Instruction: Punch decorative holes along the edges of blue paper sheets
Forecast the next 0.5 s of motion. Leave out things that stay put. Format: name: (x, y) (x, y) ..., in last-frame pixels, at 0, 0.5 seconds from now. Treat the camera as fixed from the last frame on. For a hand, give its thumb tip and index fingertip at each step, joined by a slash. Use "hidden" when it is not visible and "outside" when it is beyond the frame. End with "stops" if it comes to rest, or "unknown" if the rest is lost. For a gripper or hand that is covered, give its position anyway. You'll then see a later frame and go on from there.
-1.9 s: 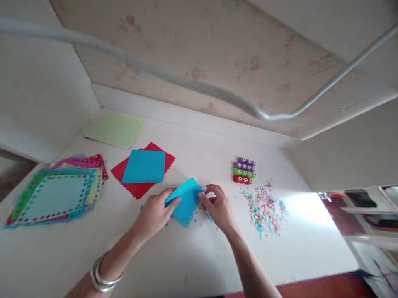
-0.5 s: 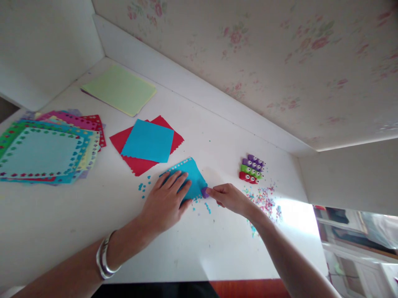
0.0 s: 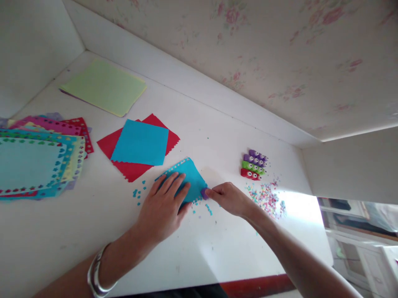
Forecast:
purple craft punch: (205, 194) (211, 206)
right hand: (205, 191)/(218, 207) (214, 204)/(226, 216)

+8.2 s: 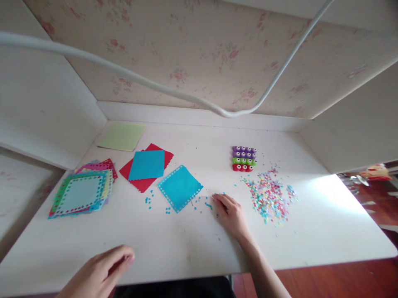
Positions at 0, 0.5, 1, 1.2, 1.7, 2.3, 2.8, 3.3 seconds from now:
cluster of purple, green and red craft punches: (244, 159) (244, 159) (244, 159) (244, 159) (244, 159) (242, 159) (220, 150) (199, 135)
red craft punch: (249, 168) (249, 168) (249, 168) (249, 168) (249, 168) (248, 169) (224, 159) (204, 143)
left hand: (131, 255)/(126, 263) (144, 226)/(131, 244) (147, 225)/(135, 240) (149, 227)/(138, 241) (224, 194)/(219, 177) (245, 175)/(234, 152) (224, 160)/(215, 141) (201, 144)/(192, 130)
right hand: (217, 201)/(211, 199) (212, 203)/(217, 213) (216, 206)/(223, 222) (215, 205)/(221, 222) (266, 159)/(261, 159) (257, 148)/(254, 146) (232, 138)/(229, 137) (212, 122)/(211, 122)

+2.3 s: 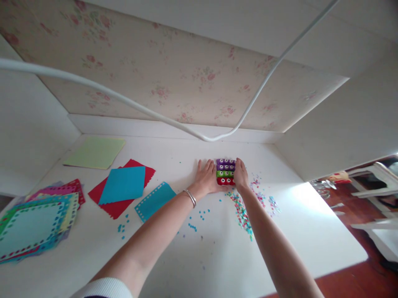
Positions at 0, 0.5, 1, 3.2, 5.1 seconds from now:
cluster of purple, green and red craft punches: (226, 171) (204, 162) (182, 148) stops
red craft punch: (232, 181) (208, 172) (189, 155) stops
left hand: (228, 188)/(217, 164) (207, 174)/(199, 154) (185, 158)/(176, 143) unknown
right hand: (239, 160)/(236, 158) (215, 151)/(213, 150) (196, 135)/(195, 135) unknown

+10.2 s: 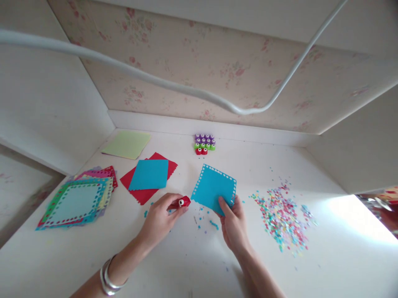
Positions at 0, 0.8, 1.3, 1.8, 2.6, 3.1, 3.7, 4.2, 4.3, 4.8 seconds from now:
blue paper sheet with punched holes: (215, 190) (212, 194) (211, 197) (212, 195) (206, 199) (206, 200) (199, 192) (202, 205) (201, 206) (201, 209)
red craft punch: (183, 202) (184, 198) (184, 198) (186, 198) (185, 199) (183, 198) (185, 195) (187, 191) (188, 190) (190, 189)

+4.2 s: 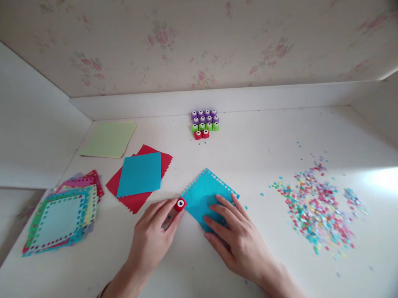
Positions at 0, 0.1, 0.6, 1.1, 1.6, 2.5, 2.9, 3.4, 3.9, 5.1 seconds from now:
blue paper sheet with punched holes: (209, 199) (208, 200) (210, 202) (210, 202) (210, 202) (212, 208) (212, 210) (211, 209) (211, 206) (204, 190)
red craft punch: (180, 204) (180, 204) (181, 204) (181, 204) (180, 203) (182, 207) (183, 208) (181, 210) (169, 206) (280, 159)
left hand: (179, 213)/(179, 199) (179, 213)/(179, 199) (179, 212)/(180, 198) (179, 212)/(179, 197) (179, 212)/(178, 197) (184, 197)/(177, 209) (185, 197)/(177, 208) (178, 207)/(178, 208) (171, 211)/(171, 201) (198, 224)/(201, 208)
right hand: (212, 233)/(203, 221) (212, 234)/(203, 222) (209, 239)/(203, 224) (209, 238)/(202, 224) (209, 239)/(202, 225) (211, 245)/(203, 233) (210, 247)/(203, 235) (211, 238)/(203, 228) (212, 232)/(204, 222) (286, 161)/(276, 154)

